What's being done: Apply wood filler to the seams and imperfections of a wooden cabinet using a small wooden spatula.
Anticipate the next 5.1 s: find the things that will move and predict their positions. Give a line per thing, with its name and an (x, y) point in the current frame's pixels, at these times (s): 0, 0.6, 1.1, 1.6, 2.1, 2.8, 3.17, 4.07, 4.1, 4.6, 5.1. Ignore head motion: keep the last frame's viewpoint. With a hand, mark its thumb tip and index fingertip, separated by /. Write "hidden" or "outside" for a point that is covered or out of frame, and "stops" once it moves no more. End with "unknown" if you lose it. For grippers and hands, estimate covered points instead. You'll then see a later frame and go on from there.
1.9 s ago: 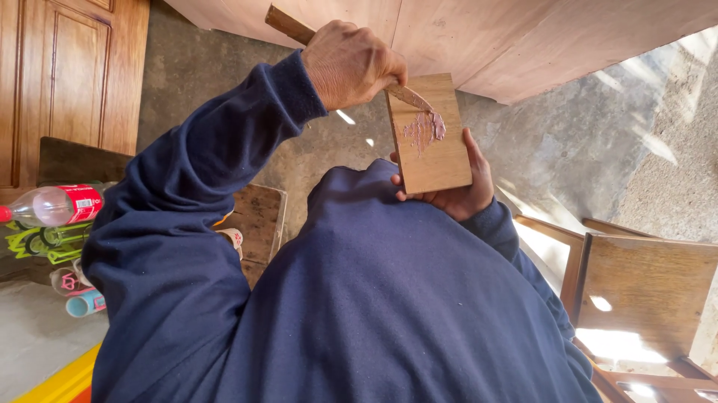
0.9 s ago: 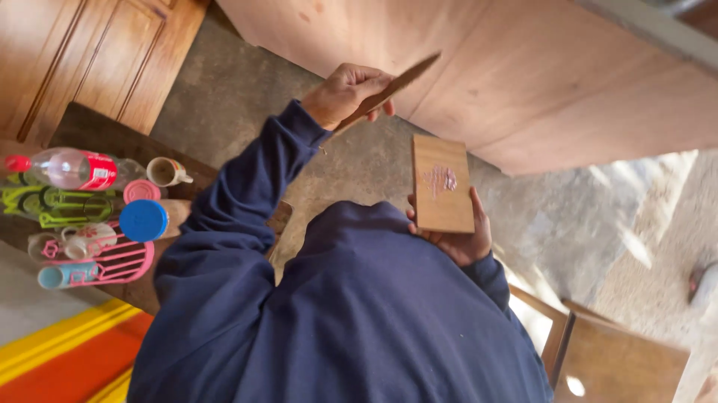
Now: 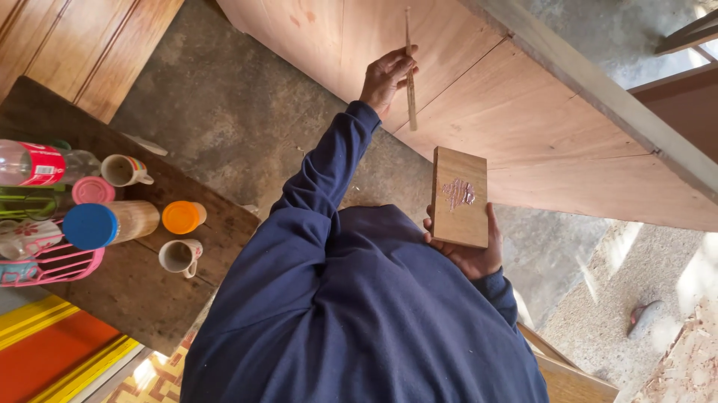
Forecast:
small wooden spatula: (409, 72) (415, 38) (414, 42) (416, 40) (418, 33) (413, 14) (419, 12) (414, 23) (415, 23) (392, 39) (372, 2)
wooden board with pink filler: (461, 198) (466, 180) (466, 188) (471, 188) (474, 190) (481, 188) (482, 190) (480, 185) (480, 185) (472, 178) (434, 154)
left hand: (411, 60)/(416, 51) (418, 41)/(416, 26) (417, 39)/(416, 21) (420, 37)/(418, 19) (422, 33)/(419, 16) (414, 24)/(409, 10) (419, 25)/(414, 9) (417, 26)/(413, 11) (417, 27)/(414, 11) (397, 37)/(393, 25) outside
right hand: (493, 203)/(441, 195) (498, 186)/(446, 179) (496, 193)/(445, 187) (502, 193)/(451, 186) (504, 196)/(455, 188) (511, 195)/(461, 188) (513, 196)/(463, 190) (510, 191)/(460, 185) (509, 190)/(460, 185) (502, 183)/(453, 178) (465, 161)/(416, 151)

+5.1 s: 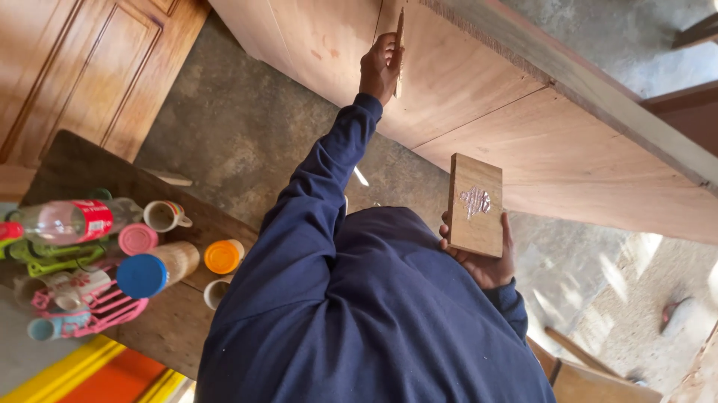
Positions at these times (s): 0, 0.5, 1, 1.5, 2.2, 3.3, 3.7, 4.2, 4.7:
small wooden spatula: (398, 53) (404, 41) (415, 67) (430, 158) (417, 168) (412, 145) (421, 130) (441, 117) (429, 118)
wooden board with pink filler: (476, 206) (464, 207) (472, 205) (502, 188) (499, 207) (506, 212) (510, 207) (505, 210) (495, 208)
left hand: (403, 48)/(399, 38) (407, 44)/(404, 32) (412, 61)/(418, 48) (426, 165)/(446, 149) (435, 183)/(450, 173) (441, 167)/(452, 159) (450, 159)/(468, 150) (459, 150)/(475, 153) (453, 164)/(461, 161)
right hand: (508, 213)/(457, 202) (492, 220)/(447, 202) (504, 220)/(457, 199) (536, 210)/(486, 178) (530, 227)/(483, 197) (541, 234)/(489, 201) (543, 229)/(488, 197) (540, 230)/(485, 200) (526, 224)/(477, 198)

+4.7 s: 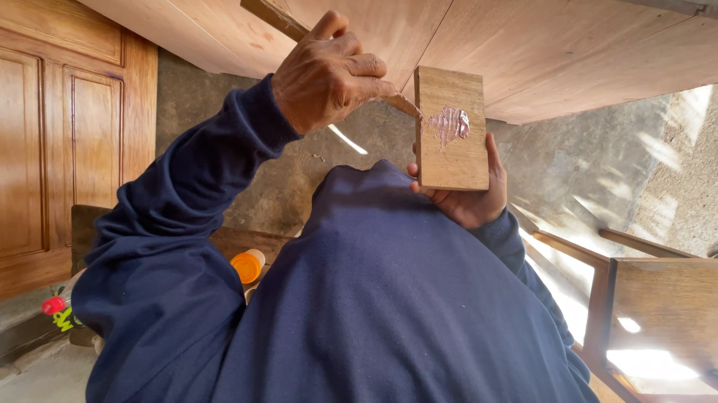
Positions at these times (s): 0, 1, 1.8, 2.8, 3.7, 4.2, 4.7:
small wooden spatula: (334, 60) (231, 23) outside outside (267, 19) (316, 17) (336, 5)
wooden board with pink filler: (452, 129) (432, 130) (408, 146) (414, 151) (407, 150) (443, 138) (489, 119)
left hand: (380, 99)/(388, 93) (260, 20)/(260, 5) outside outside (269, 13)/(272, 2) (321, 23)/(311, 4) outside
right hand: (491, 133)/(430, 125) (469, 129)/(415, 127) (441, 154)/(395, 140) (447, 159)/(401, 143) (443, 155)/(393, 144) (478, 141)/(429, 136) (528, 115)/(475, 120)

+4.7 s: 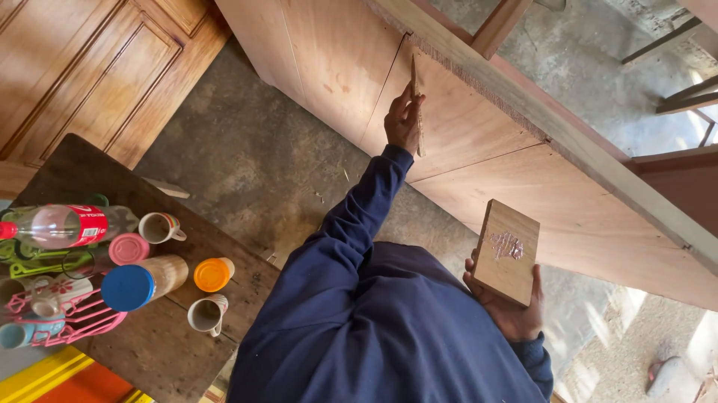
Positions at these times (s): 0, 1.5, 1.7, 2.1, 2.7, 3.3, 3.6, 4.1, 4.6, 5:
small wooden spatula: (417, 103) (414, 99) (407, 111) (369, 136) (363, 160) (351, 148) (346, 136) (385, 132) stops
wooden board with pink filler: (506, 252) (506, 250) (504, 250) (470, 239) (429, 232) (428, 229) (425, 217) (416, 224) (414, 221) (407, 222)
left hand: (421, 100)/(414, 82) (422, 101)/(414, 82) (416, 114)/(408, 96) (371, 141)/(375, 127) (381, 172)/(391, 158) (373, 170)/(383, 159) (378, 166)/(371, 155) (409, 168)/(400, 155) (410, 160)/(394, 149) (402, 161)/(376, 147)
right hand: (541, 265)/(492, 246) (542, 262)/(492, 244) (540, 262)/(489, 243) (504, 251)/(454, 232) (457, 249)/(416, 219) (457, 246)/(415, 215) (457, 231)/(408, 204) (448, 235)/(399, 212) (446, 231)/(398, 209) (442, 231)/(393, 211)

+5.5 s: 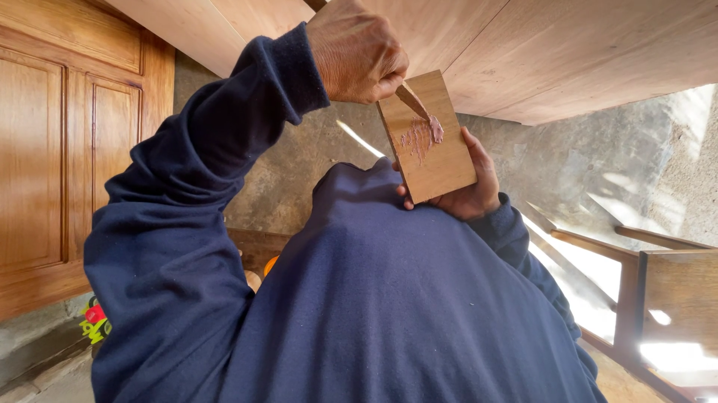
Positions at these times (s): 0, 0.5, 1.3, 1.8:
small wooden spatula: (368, 56) (357, 73) (335, 20) (339, 4)
wooden board with pink filler: (427, 137) (428, 135) (457, 131) (471, 136)
left hand: (393, 72)/(367, 75) (378, 89)/(380, 87) (338, 13)/outside outside
right hand: (466, 126)/(409, 132) (467, 125)/(410, 132) (492, 128)/(436, 136) (508, 137)/(450, 140)

